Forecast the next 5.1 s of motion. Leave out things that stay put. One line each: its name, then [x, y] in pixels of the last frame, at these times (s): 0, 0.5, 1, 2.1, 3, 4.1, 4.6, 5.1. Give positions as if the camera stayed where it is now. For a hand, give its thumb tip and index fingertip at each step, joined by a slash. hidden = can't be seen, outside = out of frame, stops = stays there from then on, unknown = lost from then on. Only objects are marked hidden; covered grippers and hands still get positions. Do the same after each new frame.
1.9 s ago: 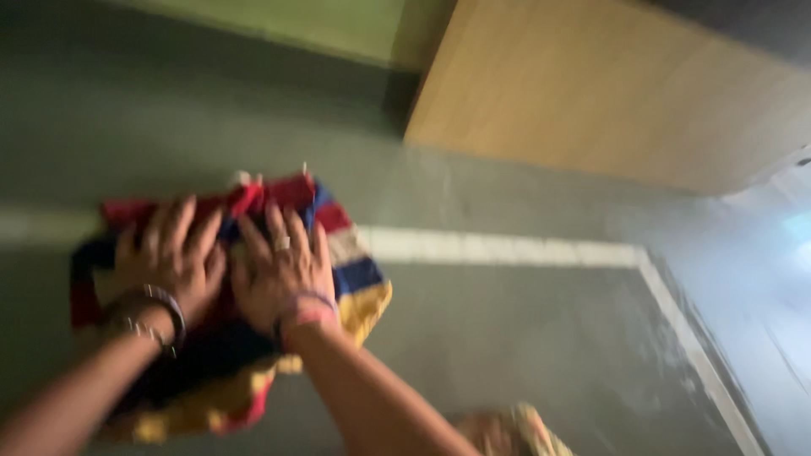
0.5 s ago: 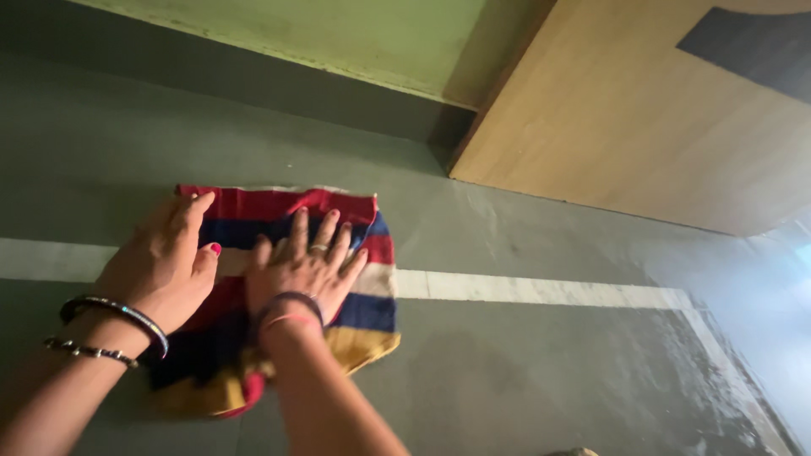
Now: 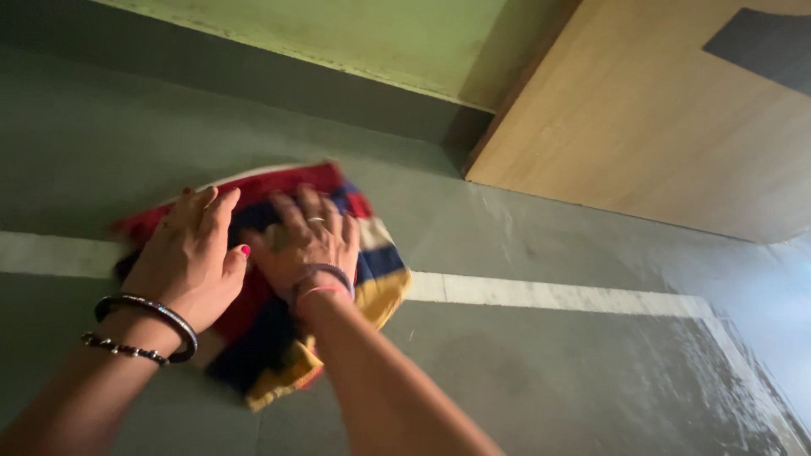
multicolored striped cloth: [266, 276] [216, 287] [213, 281] [204, 349] [248, 282] [239, 238] [170, 186] [251, 229]
left hand: [240, 249]/[229, 192] [233, 268]/[224, 209] [232, 245]/[203, 209] [218, 266]/[191, 223] [219, 255]/[202, 214] [213, 190]/[195, 152] [135, 162]/[99, 133] [255, 239]/[220, 182]
right hand: [258, 242]/[282, 201] [215, 283]/[205, 234] [207, 311]/[200, 254] [186, 334]/[199, 270] [240, 256]/[250, 202] [236, 204]/[235, 168] [144, 156]/[126, 107] [265, 201]/[234, 169]

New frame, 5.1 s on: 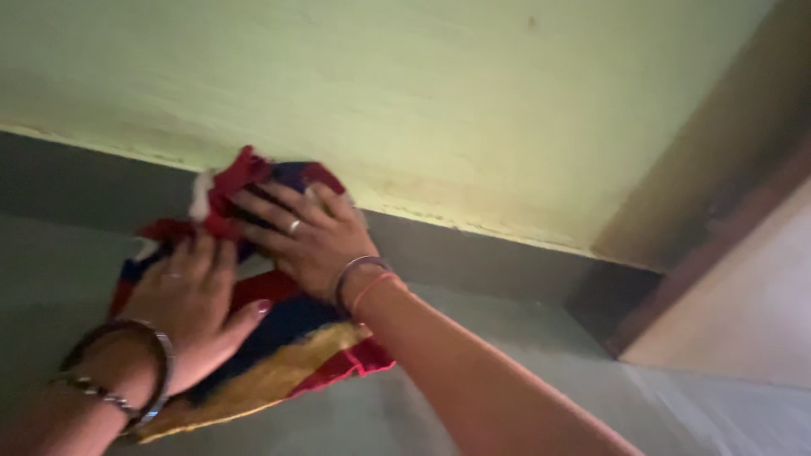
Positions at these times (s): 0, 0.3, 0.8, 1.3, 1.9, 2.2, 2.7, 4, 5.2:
multicolored striped cloth: [253, 291] [319, 337] [264, 334] [164, 280] [103, 216] [120, 242] [125, 312] [293, 435] [328, 363]
left hand: [258, 304]/[218, 239] [327, 361]/[307, 277] [241, 311]/[246, 246] [140, 230]/[123, 181] [82, 223]/[19, 161] [91, 217]/[53, 185] [98, 263]/[105, 240] [269, 373]/[253, 324] [294, 355]/[278, 308]
right hand: [271, 258]/[237, 222] [354, 284]/[329, 242] [300, 252]/[339, 221] [155, 204]/[172, 159] [83, 186]/[53, 134] [99, 195]/[69, 163] [111, 243]/[151, 200] [333, 389]/[341, 334] [285, 356]/[293, 298]

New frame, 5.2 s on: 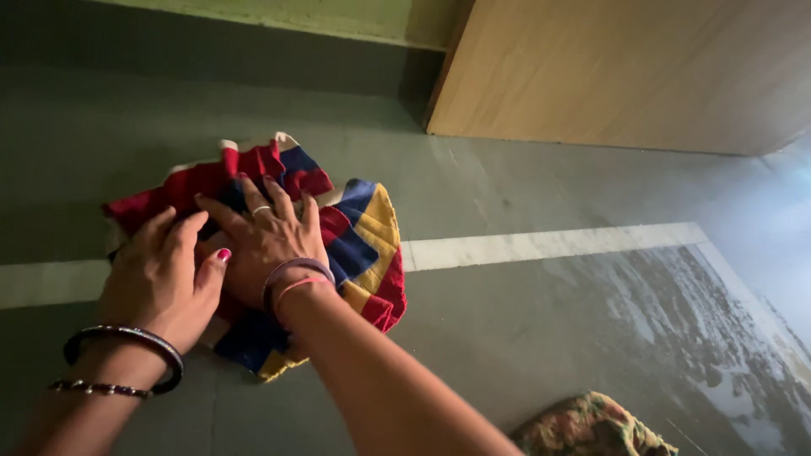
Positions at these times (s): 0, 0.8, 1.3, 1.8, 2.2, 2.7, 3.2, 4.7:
multicolored striped cloth: [260, 253] [241, 315] [251, 241] [250, 253] [263, 319] [267, 364] [287, 290] [304, 321]
left hand: [223, 249]/[198, 205] [236, 262]/[205, 218] [244, 185]/[219, 151] [245, 203]/[219, 160] [261, 270]/[234, 218] [274, 305]/[258, 248] [287, 239]/[268, 190] [303, 270]/[284, 212]
right hand: [209, 250]/[210, 193] [250, 268]/[254, 217] [258, 197]/[260, 162] [257, 217]/[258, 175] [269, 282]/[274, 234] [269, 323]/[280, 272] [303, 246]/[306, 202] [318, 274]/[319, 226]

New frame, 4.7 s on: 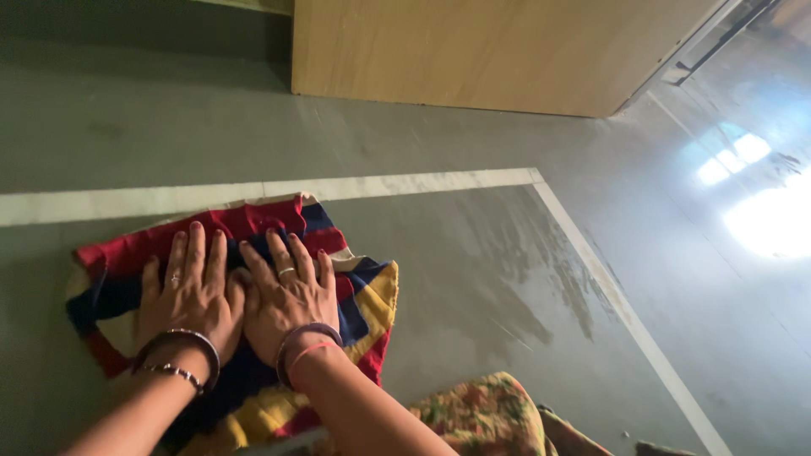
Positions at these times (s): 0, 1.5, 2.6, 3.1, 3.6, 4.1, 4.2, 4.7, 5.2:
multicolored striped cloth: [238, 323] outside outside outside outside outside outside outside outside
left hand: [238, 278]/[217, 226] outside outside outside outside outside outside outside outside
right hand: [245, 281]/[246, 238] outside outside outside outside outside outside outside outside

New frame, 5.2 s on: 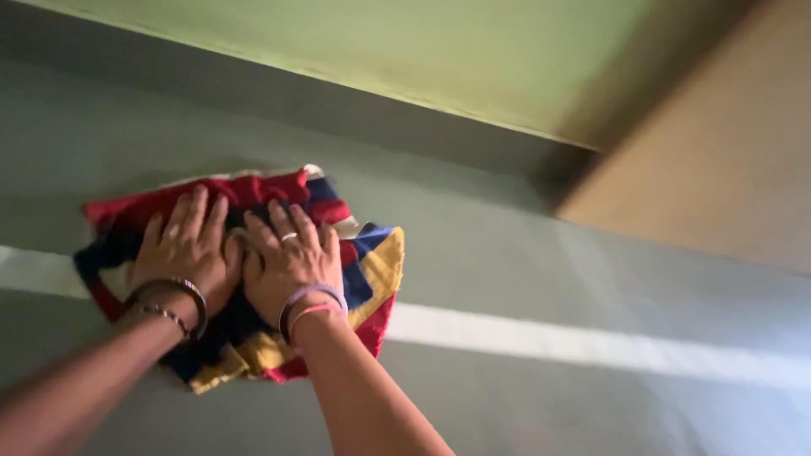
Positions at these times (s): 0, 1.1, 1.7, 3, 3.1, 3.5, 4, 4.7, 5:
multicolored striped cloth: [243, 275] [396, 348] [418, 303] [527, 381] [522, 367] [535, 359] [590, 391] [614, 432] [582, 392]
left hand: [237, 238]/[219, 195] [403, 302]/[396, 248] [416, 264]/[405, 221] [507, 334]/[506, 288] [508, 328]/[507, 280] [525, 316]/[517, 268] [580, 338]/[578, 284] [601, 378]/[619, 330] [564, 342]/[576, 292]
right hand: [250, 248]/[254, 209] [430, 322]/[432, 273] [455, 290]/[454, 248] [567, 351]/[563, 307] [570, 339]/[565, 297] [588, 323]/[582, 286] [646, 357]/[645, 314] [652, 400]/[666, 362] [617, 359]/[624, 319]

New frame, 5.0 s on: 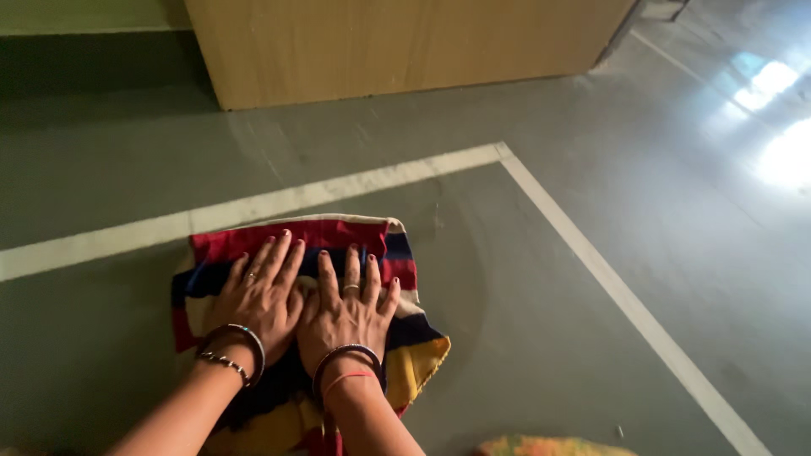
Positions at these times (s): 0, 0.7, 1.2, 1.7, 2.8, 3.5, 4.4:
multicolored striped cloth: [304, 332] [281, 282] [209, 320] [182, 315] [126, 348] [36, 305] [21, 308]
left hand: [297, 292]/[295, 242] [274, 248]/[266, 204] [210, 287]/[200, 234] [175, 275]/[156, 226] [119, 297]/[101, 243] [31, 255]/[10, 208] [28, 260]/[3, 212]
right hand: [309, 293]/[325, 254] [288, 246]/[299, 209] [212, 286]/[230, 241] [182, 272]/[181, 227] [107, 307]/[121, 253] [23, 254]/[22, 207] outside/[16, 215]

